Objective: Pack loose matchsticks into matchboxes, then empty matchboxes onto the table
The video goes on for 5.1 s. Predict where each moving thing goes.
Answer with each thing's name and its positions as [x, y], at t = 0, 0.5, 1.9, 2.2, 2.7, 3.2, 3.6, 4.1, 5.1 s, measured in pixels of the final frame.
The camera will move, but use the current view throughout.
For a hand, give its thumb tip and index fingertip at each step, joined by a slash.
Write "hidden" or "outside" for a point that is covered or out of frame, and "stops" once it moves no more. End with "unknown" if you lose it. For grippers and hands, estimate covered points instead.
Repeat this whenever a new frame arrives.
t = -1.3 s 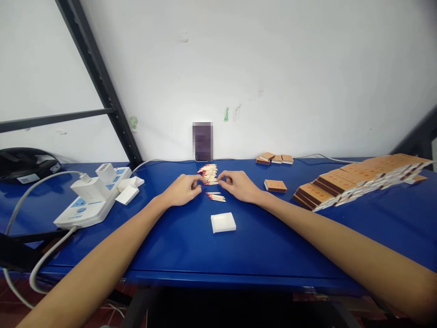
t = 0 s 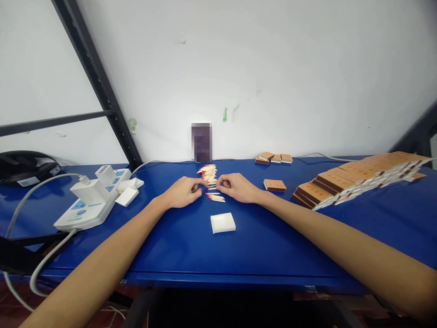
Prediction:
left hand: [200, 191]/[208, 188] [204, 195]/[207, 193] [203, 192]/[212, 189] [201, 187]/[206, 185] [206, 190]/[207, 191] [207, 192]/[206, 194] [209, 191]/[207, 194] [204, 190]/[205, 192] [202, 187]/[205, 183]
right hand: [219, 187]/[219, 190] [225, 191]/[223, 191] [224, 187]/[221, 187] [217, 186]/[215, 186] [216, 184]/[216, 187] [217, 185]/[216, 186] [216, 183]/[217, 185] [217, 189]/[217, 192] [219, 181]/[215, 181]

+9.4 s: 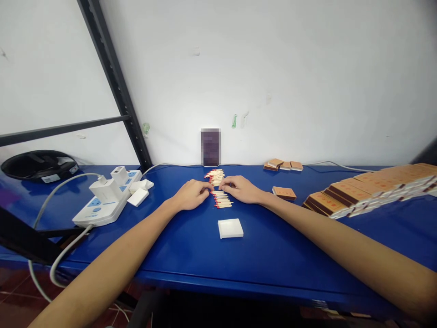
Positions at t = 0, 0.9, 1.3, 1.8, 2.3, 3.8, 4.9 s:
left hand: [208, 191]/[215, 193] [205, 189]/[212, 186] [205, 189]/[212, 185] [207, 192]/[213, 190] [209, 194]/[214, 196] [206, 189]/[214, 183] [206, 189]/[212, 184]

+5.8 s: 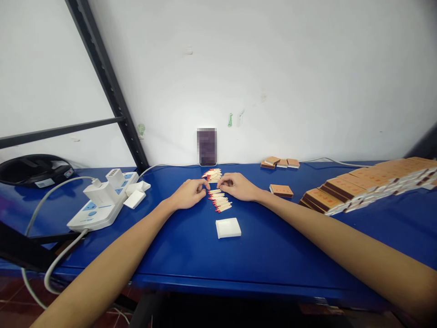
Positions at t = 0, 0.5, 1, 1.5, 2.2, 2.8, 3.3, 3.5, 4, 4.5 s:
left hand: [205, 191]/[209, 191] [203, 189]/[209, 183] [204, 188]/[209, 183] [204, 188]/[209, 181] [203, 189]/[209, 184] [204, 188]/[208, 185] [204, 188]/[207, 186] [203, 188]/[206, 185] [203, 188]/[207, 184] [203, 188]/[210, 180]

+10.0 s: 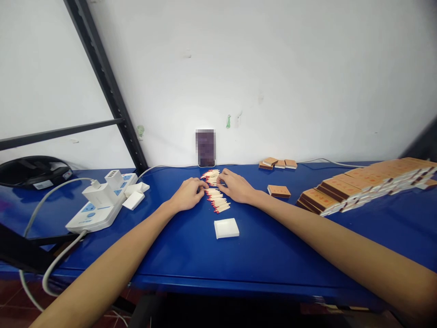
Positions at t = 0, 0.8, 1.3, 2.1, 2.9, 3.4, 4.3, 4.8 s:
left hand: [203, 190]/[209, 190] [206, 192]/[212, 193] [208, 189]/[211, 195] [219, 208]/[216, 198] [217, 206]/[218, 204] unknown
right hand: [218, 185]/[219, 186] [216, 187]/[217, 192] [226, 216]/[209, 187] [216, 203]/[214, 195] [222, 205]/[217, 203] [227, 204]/[217, 199] [234, 215]/[214, 201] [224, 209]/[216, 202]

